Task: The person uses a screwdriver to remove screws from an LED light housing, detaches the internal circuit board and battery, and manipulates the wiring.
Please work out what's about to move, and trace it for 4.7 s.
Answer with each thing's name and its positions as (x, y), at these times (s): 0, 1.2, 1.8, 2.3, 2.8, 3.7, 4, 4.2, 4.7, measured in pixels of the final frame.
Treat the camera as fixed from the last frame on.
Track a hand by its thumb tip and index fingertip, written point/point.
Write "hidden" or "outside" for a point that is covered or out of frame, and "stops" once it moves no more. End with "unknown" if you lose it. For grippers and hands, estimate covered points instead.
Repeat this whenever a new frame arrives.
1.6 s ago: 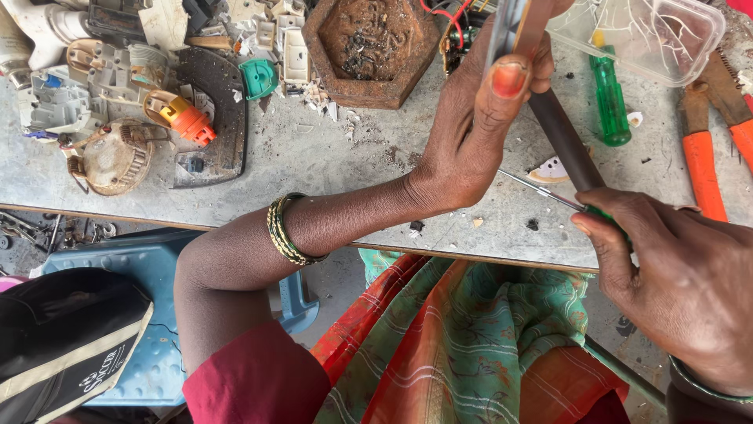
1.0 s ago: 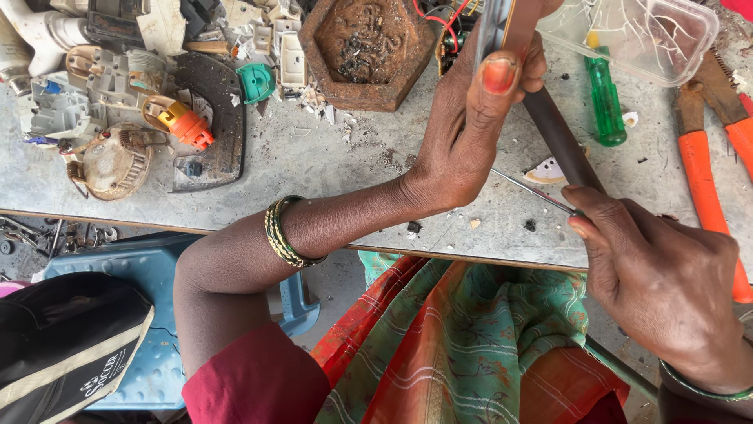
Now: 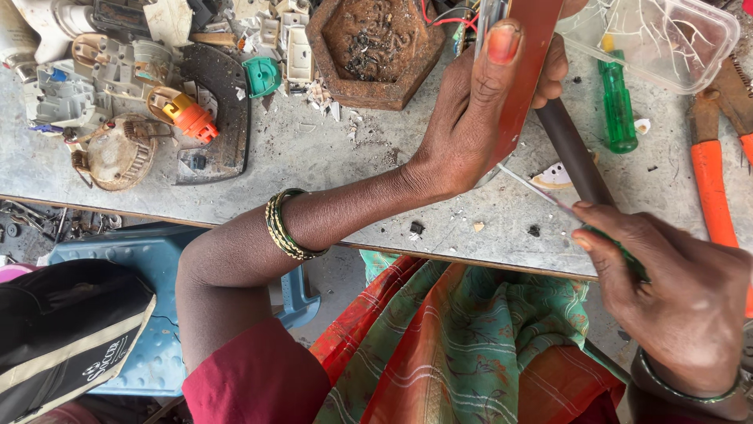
LED light housing with red-brown back panel: (526, 53) (522, 60) (518, 34) (529, 35) (514, 12) (499, 10) (485, 5) (493, 7) (504, 13)
green-handled screwdriver with long thin shaft: (582, 221) (570, 224) (569, 221) (592, 205) (590, 192) (584, 189) (585, 192) (589, 181) (584, 185)
left hand: (492, 52)/(554, 36) (494, 68)/(551, 66) (505, 77)/(551, 68) (522, 106)/(550, 23) (506, 70)/(548, 10) (491, 63)/(534, 0) (485, 60)/outside (485, 58)/outside (486, 69)/(539, 0)
right hand: (583, 231)/(589, 207) (563, 234)/(569, 204) (562, 229)/(569, 201) (595, 218)/(576, 186) (623, 246)/(577, 181) (612, 234)/(570, 179) (608, 225)/(575, 187) (580, 216)/(568, 167) (617, 239)/(563, 174)

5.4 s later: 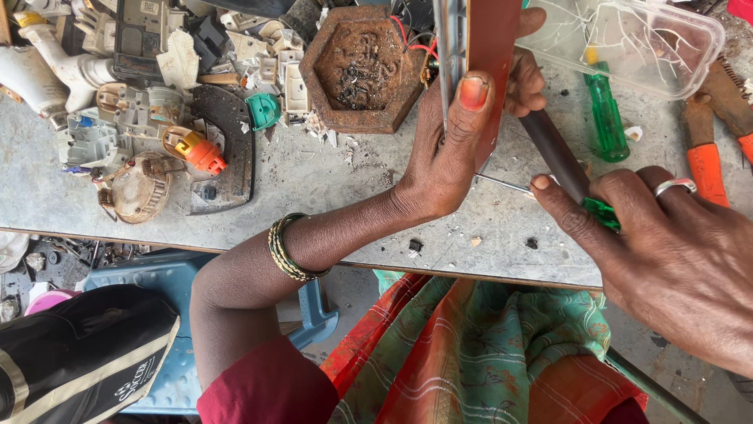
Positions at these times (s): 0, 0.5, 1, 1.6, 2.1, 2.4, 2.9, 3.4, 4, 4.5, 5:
left hand: (463, 102)/(520, 34) (473, 103)/(520, 33) (481, 99)/(520, 37) (478, 97)/(519, 38) (474, 102)/(521, 39) (467, 101)/(516, 37) (471, 104)/(520, 36) (464, 105)/(512, 34) (461, 104)/(512, 36) (460, 106)/(511, 39) (458, 87)/(515, 57)
right hand: (617, 272)/(544, 192) (585, 232)/(582, 164) (577, 253)/(548, 191) (576, 254)/(543, 191) (579, 249)/(552, 197) (606, 266)/(556, 200) (579, 231)/(564, 193) (581, 248)/(554, 185) (569, 240)/(571, 165) (600, 243)/(578, 200) (588, 234)/(571, 188)

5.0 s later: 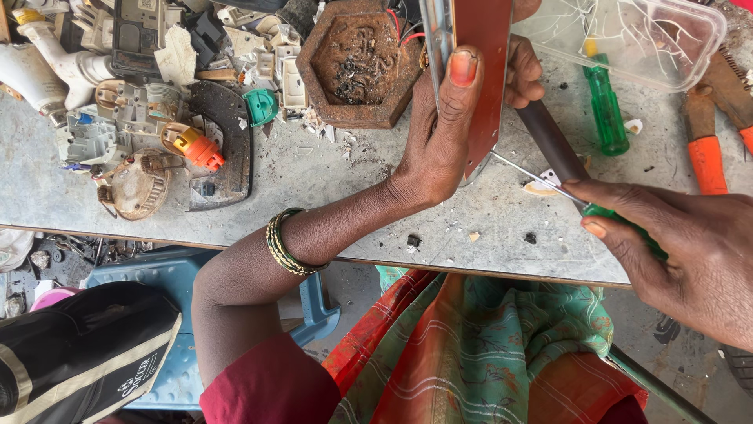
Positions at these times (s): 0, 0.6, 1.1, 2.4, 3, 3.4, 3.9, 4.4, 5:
LED light housing with red-brown back panel: (480, 53) (488, 70) (495, 80) (487, 52) (480, 43) (478, 48) (476, 48) (484, 57) (496, 66)
green-handled screwdriver with long thin shaft: (582, 205) (598, 209) (533, 235) (573, 189) (560, 196) (558, 197) (556, 193) (562, 194) (565, 208)
left hand: (457, 77)/(514, 47) (436, 40)/(528, 25) (434, 20)/(550, 15) outside (442, 39)/(514, 35) (443, 40)/(512, 45) (438, 43)/(509, 27) (438, 59)/(523, 18) (457, 53)/(542, 35)
right hand: (589, 226)/(571, 180) (615, 215)/(592, 185) (509, 208)/(514, 171) (577, 221)/(552, 164) (564, 225)/(546, 178) (571, 225)/(546, 183) (564, 220)/(545, 180) (574, 217)/(553, 181) (573, 232)/(554, 191)

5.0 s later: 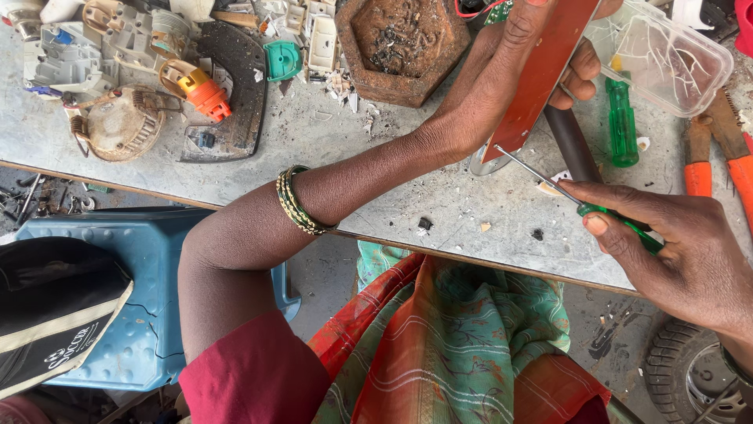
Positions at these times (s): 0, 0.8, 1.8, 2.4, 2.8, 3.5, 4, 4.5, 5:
LED light housing with red-brown back panel: (549, 53) (564, 16) (553, 8) (554, 5) (549, 2) (552, 35) (558, 35) (558, 33) (551, 28)
green-handled screwdriver with long thin shaft: (581, 206) (590, 202) (599, 194) (598, 181) (598, 181) (590, 184) (592, 179) (598, 181) (599, 176)
left hand: (526, 27)/(591, 33) (537, 39)/(570, 54) (546, 33)/(569, 34) (545, 34)/(564, 48) (539, 32)/(563, 42) (528, 31)/(566, 43) (541, 29)/(573, 48) (539, 21)/(569, 47) (531, 28)/(562, 43)
right hand: (587, 230)/(571, 190) (602, 217)/(574, 187) (589, 206)/(591, 190) (597, 213)/(589, 168) (623, 231)/(580, 168) (617, 221)/(592, 171) (607, 212)/(580, 164) (605, 195)/(595, 144) (623, 220)/(586, 176)

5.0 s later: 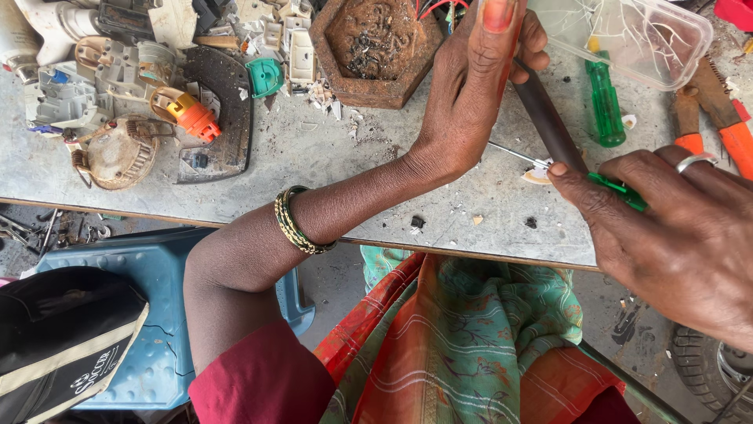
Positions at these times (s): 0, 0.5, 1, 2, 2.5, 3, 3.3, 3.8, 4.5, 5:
LED light housing with red-brown back panel: (513, 33) (510, 37) (507, 36) (501, 44) (507, 50) (504, 53) (503, 49) (485, 43) (480, 36) (483, 37)
green-handled screwdriver with long thin shaft: (576, 174) (574, 171) (576, 168) (602, 159) (594, 162) (591, 161) (590, 161) (583, 132) (580, 124) (580, 120)
left hand: (489, 36)/(529, 46) (488, 33)/(529, 43) (482, 34)/(525, 37) (464, 27)/(537, 8) (471, 29)/(536, 27) (473, 23)/(534, 43) (475, 31)/(530, 36) (464, 2)/(511, 35) (479, 1)/(513, 35) outside/(509, 27)
right hand: (605, 217)/(563, 175) (576, 197)/(566, 161) (599, 208)/(562, 158) (603, 185)/(577, 144) (588, 187)/(573, 146) (589, 187)/(570, 146) (597, 184)/(566, 139) (572, 148)/(557, 119) (587, 132)/(561, 120) (575, 145)/(565, 123)

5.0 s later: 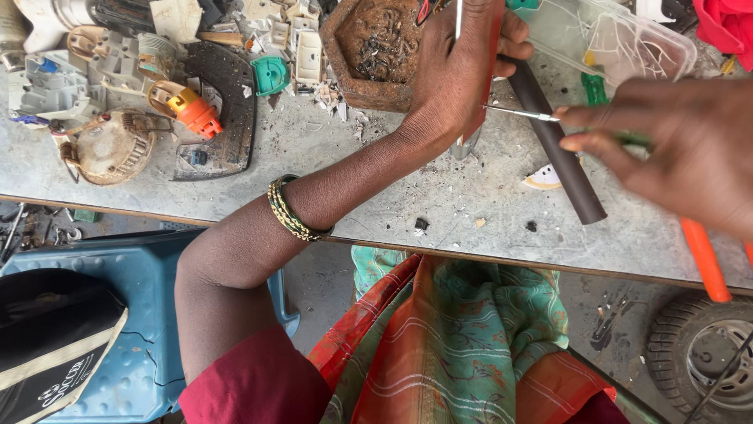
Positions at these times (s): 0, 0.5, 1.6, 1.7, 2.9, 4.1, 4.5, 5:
LED light housing with red-brown back panel: (491, 41) (488, 45) (497, 51) (497, 51) (503, 53) (507, 59) (505, 59) (496, 40)
green-handled screwdriver with long thin shaft: (582, 125) (584, 125) (592, 143) (593, 142) (618, 150) (602, 154) (600, 151) (605, 132)
left hand: outside/(513, 34) outside/(516, 23) (488, 6)/(522, 27) (488, 6)/(520, 30) (481, 4)/(542, 10) (492, 18)/(537, 21) (492, 18)/(534, 32) (503, 18)/(539, 45)
right hand: (577, 148)/(567, 128) (587, 139)/(558, 123) (588, 157)/(569, 135) (589, 155)/(570, 133) (624, 162)/(598, 138) (604, 164)/(582, 145) (600, 162)/(580, 141) (613, 130)/(587, 129)

